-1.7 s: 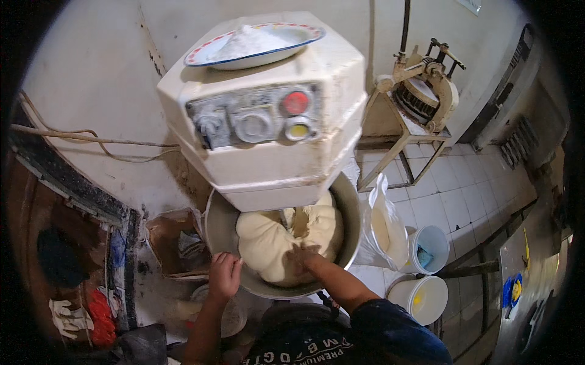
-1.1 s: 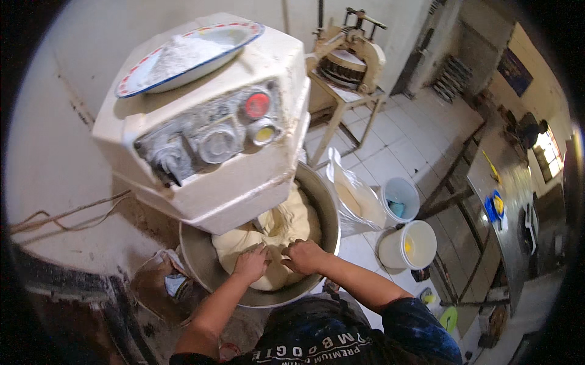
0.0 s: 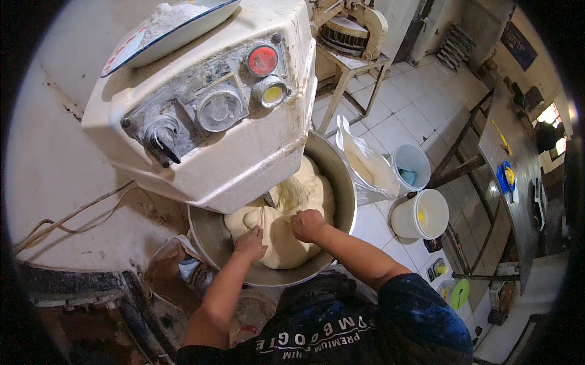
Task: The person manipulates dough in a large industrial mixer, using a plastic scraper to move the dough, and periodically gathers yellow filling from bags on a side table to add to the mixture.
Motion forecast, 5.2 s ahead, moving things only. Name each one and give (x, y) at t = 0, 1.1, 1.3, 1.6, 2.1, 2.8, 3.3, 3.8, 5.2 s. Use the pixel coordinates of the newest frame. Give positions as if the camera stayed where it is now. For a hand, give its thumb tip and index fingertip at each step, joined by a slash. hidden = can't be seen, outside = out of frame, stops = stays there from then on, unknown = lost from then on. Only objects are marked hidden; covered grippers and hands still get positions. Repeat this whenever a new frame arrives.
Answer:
large mass of pale dough: (282, 224) (287, 214) (289, 216) (285, 215) (286, 217) (321, 211) (321, 211) (287, 226) (278, 227)
left hand: (265, 249)/(260, 229) (300, 252)/(301, 231) (282, 252)/(284, 230) (295, 260)/(283, 253) (252, 258)/(247, 250) (319, 219)/(323, 203) (327, 220)/(326, 198) (107, 116)/(105, 95) (107, 114)/(113, 94)
right hand: (301, 233)/(303, 231) (367, 222)/(362, 210) (365, 228)/(362, 214) (298, 231)/(294, 213) (296, 236)/(302, 229) (377, 234)/(373, 225) (404, 222)/(399, 215) (308, 246)/(303, 238) (307, 230)/(309, 226)

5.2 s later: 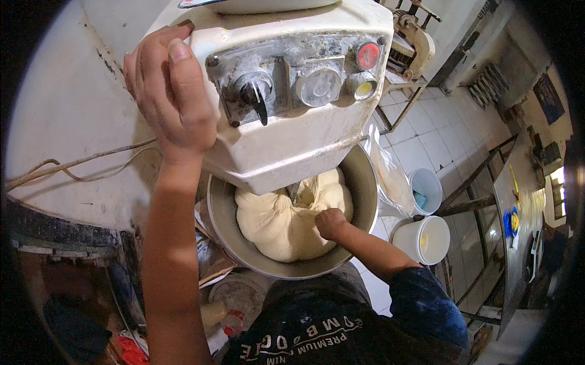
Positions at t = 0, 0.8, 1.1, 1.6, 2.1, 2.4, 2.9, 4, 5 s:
left hand: (182, 46)/(189, 30) (181, 46)/(190, 27) (183, 44)/(191, 26) (184, 44)/(194, 26) (177, 45)/(187, 26) (178, 45)/(188, 24) (177, 47)/(189, 29) (172, 48)/(186, 25) (152, 55)/(171, 33)
right hand: (319, 228)/(322, 224) (310, 233)/(311, 223) (282, 237)/(287, 220) (317, 239)/(315, 225) (304, 225)/(306, 227) (305, 235)/(311, 221) (310, 230)/(314, 226) (298, 237)/(300, 224) (306, 228)/(307, 223)

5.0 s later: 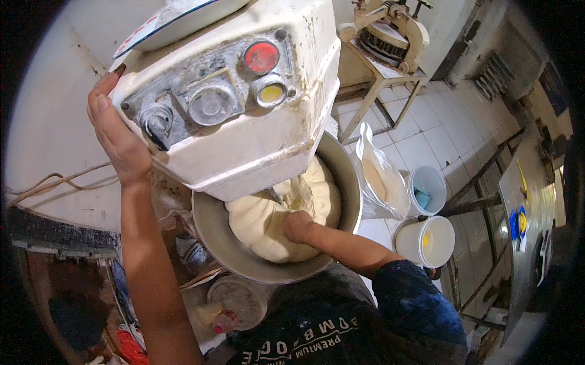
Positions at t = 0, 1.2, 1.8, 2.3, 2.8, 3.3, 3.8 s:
large mass of pale dough: (282, 214) (280, 219) (277, 220) (275, 219) (270, 224) (271, 224) (276, 222)
right hand: (291, 231)/(292, 227) (274, 231)/(279, 232) (295, 225)/(298, 226) (293, 240)/(298, 234) (309, 229)/(315, 226) (301, 233)/(306, 225) (300, 219)/(304, 204)

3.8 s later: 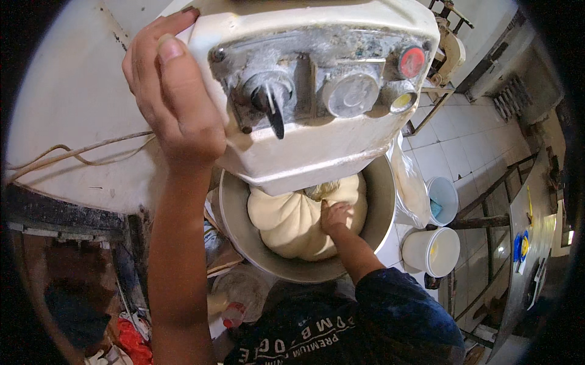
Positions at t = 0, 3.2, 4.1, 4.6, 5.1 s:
blue plastic scraper: (517, 249) (535, 221) (299, 281) (266, 259) (252, 239)
left hand: (165, 49)/(190, 16) (85, 68)/(97, 54) (204, 46)/(184, 6) (216, 47)/(187, 10) (215, 50)/(188, 8)
right hand: (324, 215)/(328, 201) (514, 222)/(513, 214) (306, 288)/(285, 283) (271, 269)/(251, 261) (254, 251)/(240, 242)

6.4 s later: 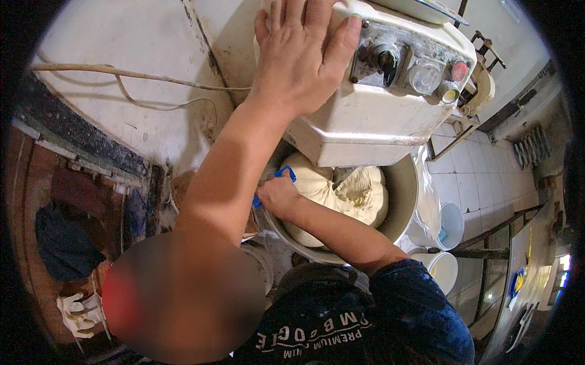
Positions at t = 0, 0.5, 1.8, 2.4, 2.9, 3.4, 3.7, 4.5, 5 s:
blue plastic scraper: (276, 185) (276, 179) (349, 248) (347, 252) (319, 248) (293, 234) (284, 226) (275, 216) (272, 208)
left hand: (350, 24)/outside (348, 26)/outside (334, 17)/outside (338, 5)/outside (340, 4)/outside (337, 1)/outside (335, 1)/outside (338, 6)/outside (326, 7)/outside
right hand: (265, 197)/(266, 197) (262, 187)/(263, 187) (365, 243)/(346, 241) (356, 255)/(339, 255) (328, 255)/(312, 250) (309, 239)/(286, 230) (300, 232)/(277, 221) (289, 224)/(271, 209) (285, 217)/(267, 201)

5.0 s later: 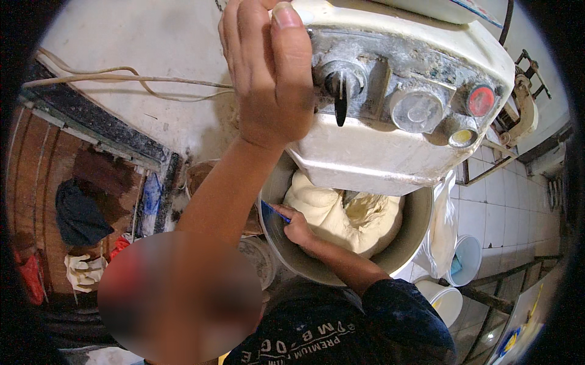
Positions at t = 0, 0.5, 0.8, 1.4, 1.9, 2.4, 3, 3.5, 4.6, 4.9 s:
blue plastic scraper: (275, 213) (274, 203) (285, 194) (291, 183) (281, 228) (295, 182) (360, 223) (334, 209) (345, 208) (343, 211)
left hand: (269, 16)/outside (280, 19)/outside (298, 23)/(290, 0) (283, 33)/(291, 0) (276, 28)/(281, 2) (291, 18)/outside (284, 12)/outside (292, 13)/outside (282, 11)/outside (277, 14)/outside
right hand: (287, 224)/(271, 205) (284, 214)/(272, 194) (286, 201)/(278, 180) (293, 192)/(294, 186) (290, 234)/(275, 218) (293, 181)/(300, 177) (360, 237)/(365, 237) (336, 226)/(340, 231) (356, 218)/(360, 219) (356, 216)/(358, 215)

